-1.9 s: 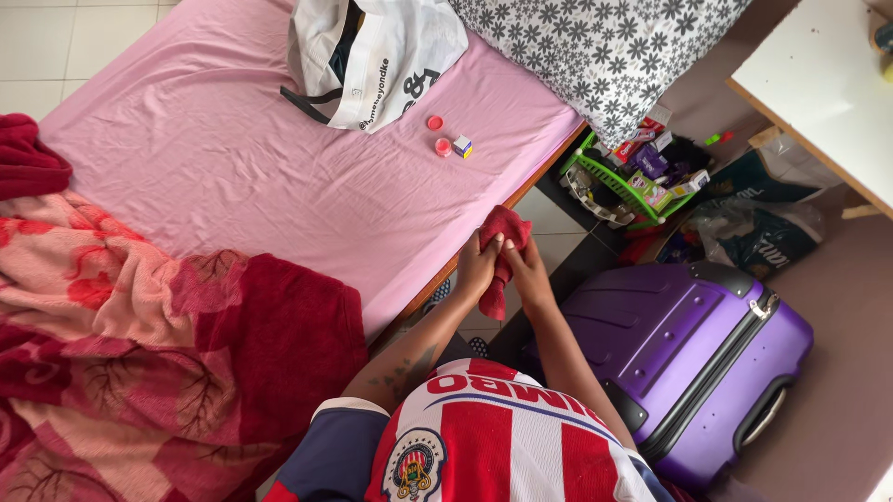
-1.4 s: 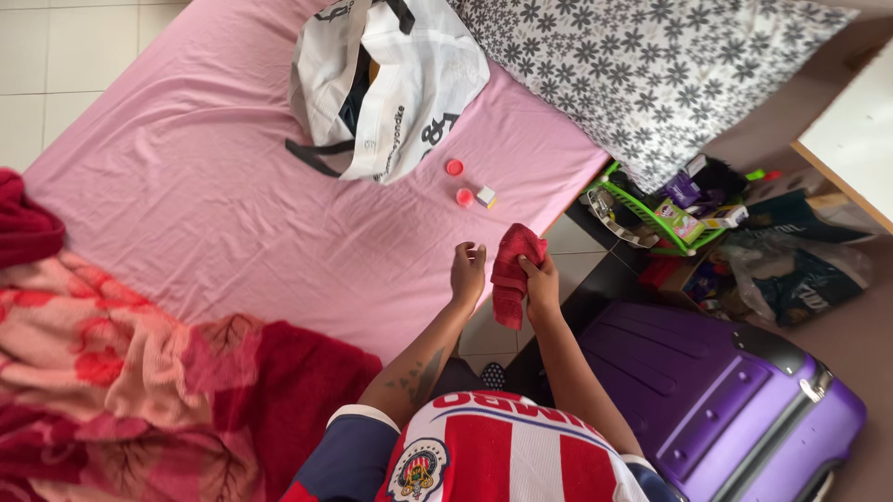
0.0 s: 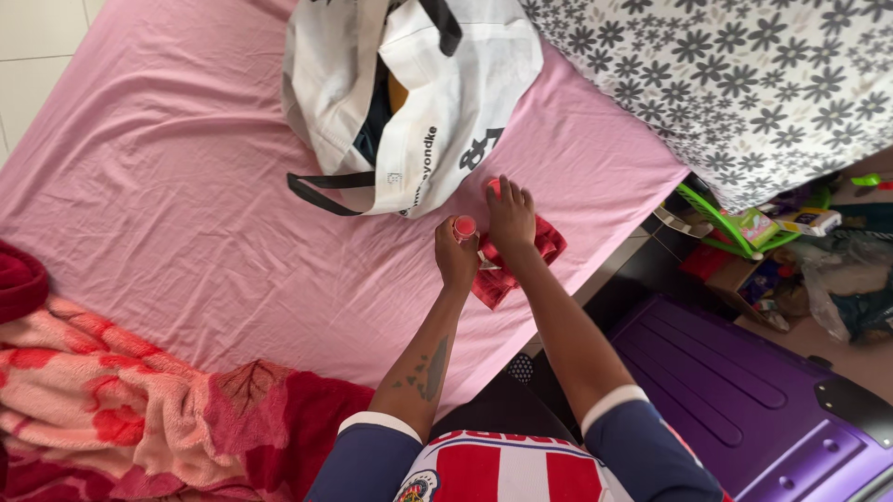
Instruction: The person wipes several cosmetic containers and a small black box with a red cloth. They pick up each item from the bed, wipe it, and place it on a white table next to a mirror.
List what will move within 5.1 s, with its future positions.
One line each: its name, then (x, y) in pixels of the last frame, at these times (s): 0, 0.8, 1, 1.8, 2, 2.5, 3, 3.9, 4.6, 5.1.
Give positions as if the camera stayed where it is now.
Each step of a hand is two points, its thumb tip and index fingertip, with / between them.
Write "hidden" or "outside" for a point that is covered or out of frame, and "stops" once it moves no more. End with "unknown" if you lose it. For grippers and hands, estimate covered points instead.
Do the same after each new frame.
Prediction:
red cloth: (519, 262) (519, 262) (519, 262) (519, 262) (519, 262) (519, 262) (519, 262) (519, 262) (501, 261) (526, 267)
small pink jar: (463, 227) (510, 267) (538, 329) outside outside outside (581, 465) (547, 422) (463, 307) (499, 284)
pink jar lid: (495, 184) (544, 255) (563, 298) outside outside (609, 500) outside (558, 418) (467, 299) (501, 276)
left hand: (474, 234)/(459, 218) (524, 268)/(504, 245) (553, 318)/(537, 288) (582, 487)/(589, 460) outside/(599, 477) (596, 493)/(608, 470) (572, 402)/(584, 391) (518, 344)/(533, 354) (444, 281)/(462, 288) (488, 266)/(497, 260)
right hand: (495, 212)/(490, 187) (549, 240)/(548, 241) (572, 288)/(566, 267) (592, 460)/(584, 437) (615, 437)/(593, 453) (609, 436)/(599, 415) (577, 480)/(603, 455) (559, 385)/(565, 376) (506, 263)/(516, 262) (537, 265)/(536, 259)

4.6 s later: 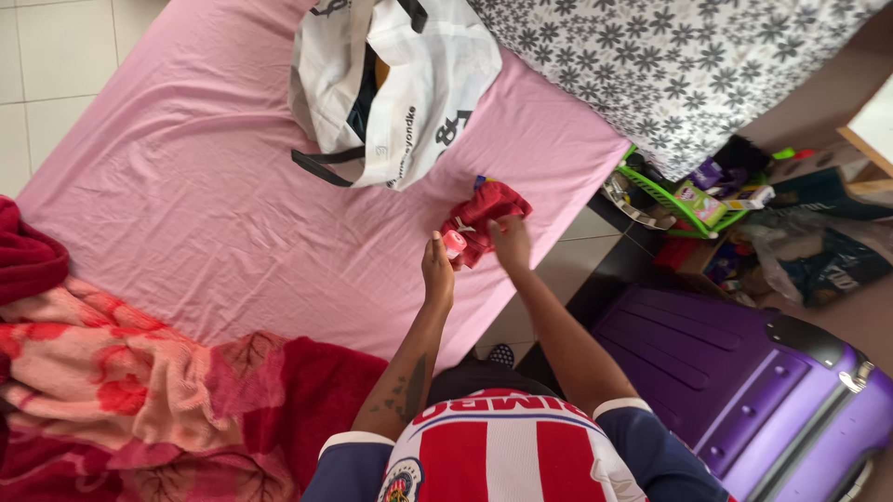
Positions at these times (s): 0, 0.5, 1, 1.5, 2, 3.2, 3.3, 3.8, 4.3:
red cloth: (484, 219) (507, 223) (585, 253) (669, 316) (652, 326) (673, 337) (671, 343) (688, 335) (693, 346)
small pink jar: (452, 245) (479, 222) (538, 258) (629, 315) (645, 333) hidden hidden hidden hidden
pink jar lid: (455, 240) (481, 215) (541, 254) (636, 315) hidden hidden hidden hidden hidden
left hand: (435, 234)/(453, 244) (472, 216)/(480, 214) (562, 253)/(579, 254) (634, 338)/(643, 295) (656, 354)/(675, 333) (664, 325)/(672, 303) (679, 339)/(688, 316) (668, 320)/(679, 312) (689, 344)/(694, 326)
right hand: (489, 218)/(498, 220) (515, 217)/(514, 215) (588, 259)/(612, 235) (692, 318)/(707, 306) (664, 367)/(676, 347) (685, 355)/(712, 342) (715, 349)/(721, 325) (702, 356)/(724, 343) (720, 359)/(732, 341)

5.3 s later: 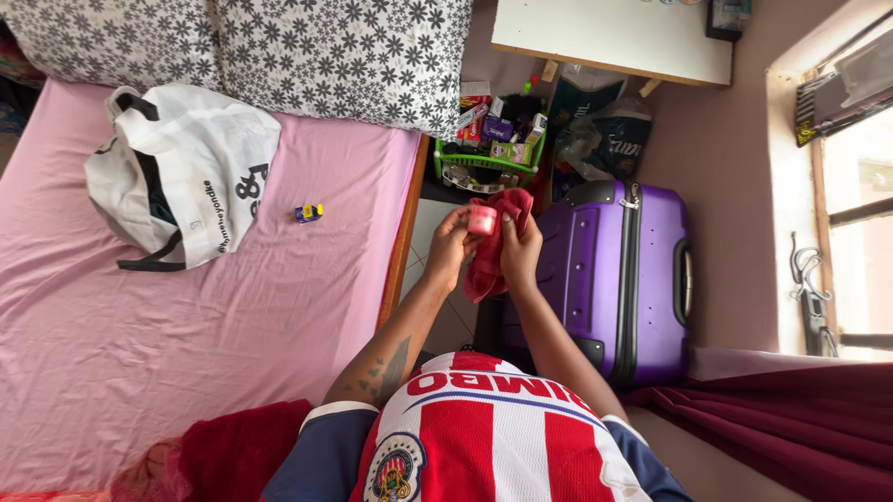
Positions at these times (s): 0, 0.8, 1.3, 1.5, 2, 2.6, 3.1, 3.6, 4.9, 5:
red cloth: (495, 243) (502, 146) (502, 62) (524, 41) outside outside outside outside (468, 84) (447, 100)
small pink jar: (480, 220) (489, 143) (502, 84) (506, 63) (532, 17) outside outside outside outside outside
pink jar lid: (481, 211) hidden hidden hidden hidden outside outside outside outside outside
left hand: (468, 219)/(478, 207) (486, 149)/(489, 143) (498, 97)/(498, 84) (504, 78)/(506, 71) (551, 30)/(556, 17) outside outside outside (455, 72)/(456, 78) (435, 90)/(435, 89)
right hand: (506, 213)/(504, 205) (503, 145)/(508, 132) (504, 88)/(509, 75) (524, 50)/(530, 38) outside outside outside outside (497, 66)/(485, 71) (475, 80)/(464, 87)

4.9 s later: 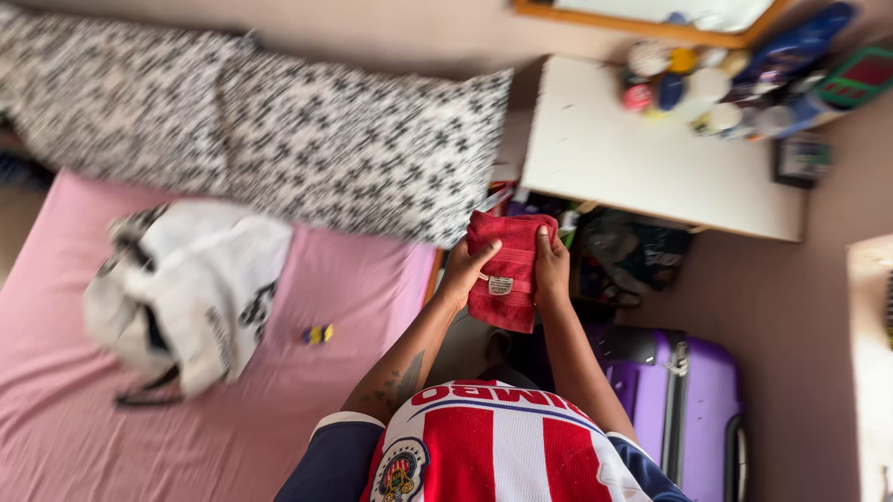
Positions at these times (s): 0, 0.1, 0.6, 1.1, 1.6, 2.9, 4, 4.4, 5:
red cloth: (507, 268) (473, 295) (357, 405) (354, 455) (346, 387) (334, 342) (304, 432) stops
small blue and yellow box: (318, 335) (318, 335) (318, 335) (318, 335) (318, 335) (331, 324) (374, 348) (341, 357) (346, 363)
left hand: (492, 241)/(493, 242) (466, 261)/(466, 252) (368, 322)/(363, 314) (358, 377)/(357, 372) (352, 369)/(349, 367) (335, 325)/(328, 321) (364, 365)/(357, 345) (357, 358)/(344, 336) (360, 366)/(356, 341)
right hand: (542, 227)/(527, 226) (514, 244)/(500, 245) (415, 310)/(402, 302) (386, 364)/(378, 359) (382, 334)/(378, 330) (368, 312)/(371, 307) (404, 313)/(393, 322) (359, 345)/(361, 327) (362, 358)/(362, 353)

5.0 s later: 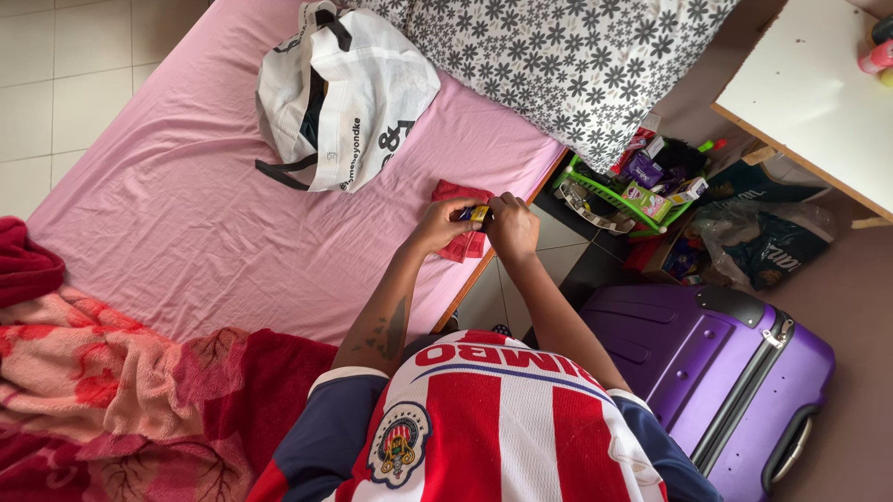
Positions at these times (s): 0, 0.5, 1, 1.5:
small blue and yellow box: (473, 213) (483, 203) (470, 191) (459, 185)
left hand: (479, 225)/(483, 202) (484, 209)/(481, 190) (459, 179)/(472, 175) (439, 170)/(457, 166)
right hand: (488, 216)/(491, 210) (497, 203)/(503, 208) (477, 214)/(475, 201) (470, 213)/(467, 205)

